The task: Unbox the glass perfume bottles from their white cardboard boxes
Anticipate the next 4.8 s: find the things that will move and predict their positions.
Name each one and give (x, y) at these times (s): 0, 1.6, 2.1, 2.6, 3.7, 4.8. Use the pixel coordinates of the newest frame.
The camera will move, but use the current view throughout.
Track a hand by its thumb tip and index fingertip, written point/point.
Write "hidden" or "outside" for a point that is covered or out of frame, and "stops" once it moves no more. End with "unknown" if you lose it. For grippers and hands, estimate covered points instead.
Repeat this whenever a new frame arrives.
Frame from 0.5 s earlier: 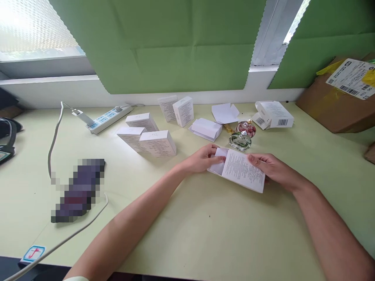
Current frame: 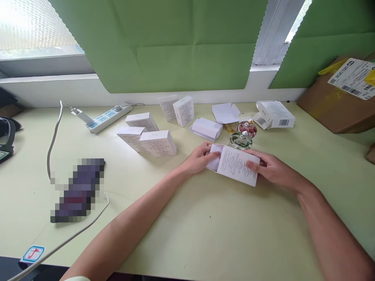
white perfume box: (238, 165) (306, 173) (299, 143) (317, 142) (307, 185) (304, 132)
white cardboard insert: (214, 158) (223, 168) (216, 160) (221, 154) (217, 161) (221, 157)
empty white perfume box: (276, 114) (276, 114) (276, 114) (297, 105) (286, 157) (286, 157)
left hand: (222, 154)/(226, 157) (206, 167)/(219, 154) (205, 147)/(193, 155) (231, 166)/(221, 173) (289, 202)/(284, 182) (219, 186)/(213, 182)
right hand: (245, 166)/(237, 155) (302, 185)/(299, 156) (304, 151)/(328, 137) (327, 149)/(315, 144) (309, 186)/(301, 163) (289, 147)/(319, 131)

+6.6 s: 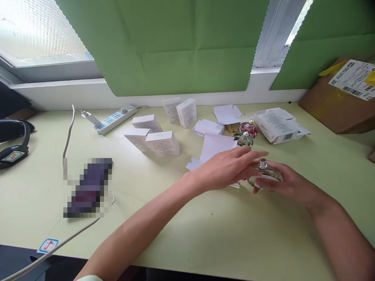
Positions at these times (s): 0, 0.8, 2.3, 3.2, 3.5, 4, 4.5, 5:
white cardboard insert: (216, 150) (216, 150) (216, 150) (224, 90) (208, 104) stops
clear greenish perfume bottle: (265, 177) (263, 184) (266, 152) stops
white perfume box: (163, 144) (163, 144) (165, 145) (155, 146) (190, 156) (215, 178) (215, 181) (217, 182)
left hand: (260, 167)/(267, 153) (259, 174)/(263, 166) (167, 146)/(170, 134) (158, 137)/(162, 121) (193, 149)/(198, 134) (211, 163)/(223, 160) (206, 173)/(224, 162) (205, 177)/(228, 165)
right hand: (257, 182)/(246, 170) (255, 189)/(244, 179) (269, 157)/(280, 146) (235, 82)/(236, 84) (202, 171)/(201, 137) (218, 194)/(213, 178) (218, 197)/(212, 180) (217, 198)/(213, 182)

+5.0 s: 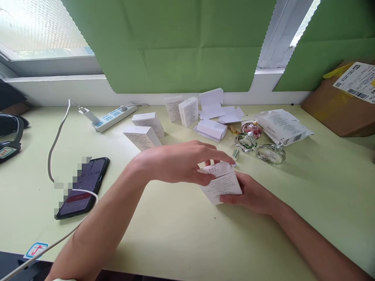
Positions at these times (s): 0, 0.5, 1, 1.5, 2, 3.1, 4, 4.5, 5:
white perfume box: (221, 183) (221, 186) (219, 180) (219, 179) (221, 177) (224, 169) (222, 172) stops
gold bottle cap: hidden hidden (215, 171) (211, 164) (212, 163) (216, 159) (214, 157) stops
left hand: (210, 178)/(234, 166) (212, 181)/(237, 174) (214, 159)/(220, 164) (210, 154)/(204, 160) (207, 166)/(206, 154) (207, 156)/(211, 154) (210, 148)/(209, 152) (217, 152)/(211, 155) (211, 148)/(209, 152)
right hand: (221, 201)/(216, 184) (219, 200)/(215, 186) (220, 197)/(216, 182) (221, 195)/(214, 180) (222, 194)/(215, 176) (221, 181)/(221, 162) (221, 186)/(217, 173) (223, 187)/(218, 173) (220, 187)/(217, 176)

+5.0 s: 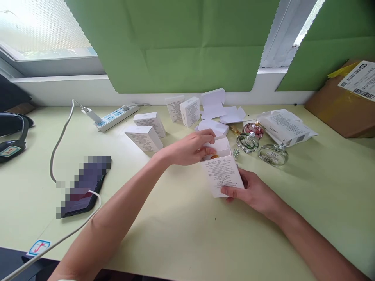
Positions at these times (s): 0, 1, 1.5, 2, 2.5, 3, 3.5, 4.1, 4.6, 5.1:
white perfume box: (223, 174) (223, 177) (222, 178) (223, 184) (237, 193) (274, 200) (269, 134) (316, 161) (302, 148) (349, 188)
white cardboard insert: hidden (217, 153) (217, 156) (211, 158) (203, 162) (200, 168) (189, 166) stops
left hand: (213, 147)/(210, 152) (207, 160)/(212, 165) (210, 168)/(210, 173) (207, 172)/(209, 177) (193, 152)/(183, 153) (190, 158)/(184, 157) (234, 182)/(223, 172) (266, 174)/(261, 151) (265, 177)/(240, 155) (273, 194)/(270, 175)
right hand: (221, 187)/(218, 176) (222, 191)/(218, 176) (223, 192)/(218, 177) (225, 199)/(217, 184) (244, 197)/(231, 176) (282, 197)/(261, 181) (265, 160)/(259, 142) (256, 171)/(264, 151) (252, 171)/(257, 150) unknown

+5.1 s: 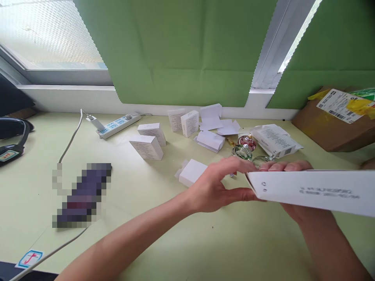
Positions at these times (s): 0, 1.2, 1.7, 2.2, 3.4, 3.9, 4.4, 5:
white perfume box: (313, 191) (281, 132) stops
white cardboard insert: (192, 173) (197, 173) (200, 162) (192, 117) (222, 124) stops
pink perfume bottle: hidden (205, 184) (205, 183) (230, 184) (228, 179) (226, 180) (232, 179) (229, 176)
gold bottle cap: hidden (190, 180) (191, 178) (223, 164) hidden (199, 153) stops
left hand: (262, 198)/(259, 182) (201, 172)/(206, 157) (196, 147)/(202, 142) (187, 125)/(178, 109) (210, 149)/(212, 142) (219, 168)/(217, 173) (225, 161)/(215, 175) (217, 166)/(220, 171)

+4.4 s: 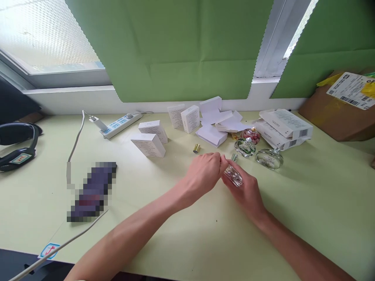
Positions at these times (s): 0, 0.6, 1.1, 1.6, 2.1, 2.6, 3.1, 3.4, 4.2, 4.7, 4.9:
pink perfume bottle: (233, 175) (230, 172) (233, 171) (235, 168) (213, 161) (214, 150) stops
white perfume box: (148, 145) (148, 145) (148, 145) (148, 145) (152, 146) (161, 157) (207, 190) (209, 191) (210, 193) (212, 183) (211, 183)
left hand: (227, 156)/(216, 171) (219, 161)/(221, 166) (221, 148)/(211, 158) (202, 136)/(200, 126) (152, 147)/(159, 137) (165, 151)/(168, 140) (207, 173)/(219, 166) (205, 176)/(216, 170) (203, 165)/(211, 162) (205, 167)/(211, 158) (195, 169)/(206, 162)
right hand: (223, 176)/(223, 161) (222, 174)/(221, 163) (224, 173)/(224, 162) (227, 169)/(230, 160) (209, 160)/(214, 153) (215, 157)/(222, 142) (215, 196)/(204, 183) (217, 200)/(204, 186) (223, 206)/(206, 191) (220, 195)/(208, 177) (219, 194)/(207, 178)

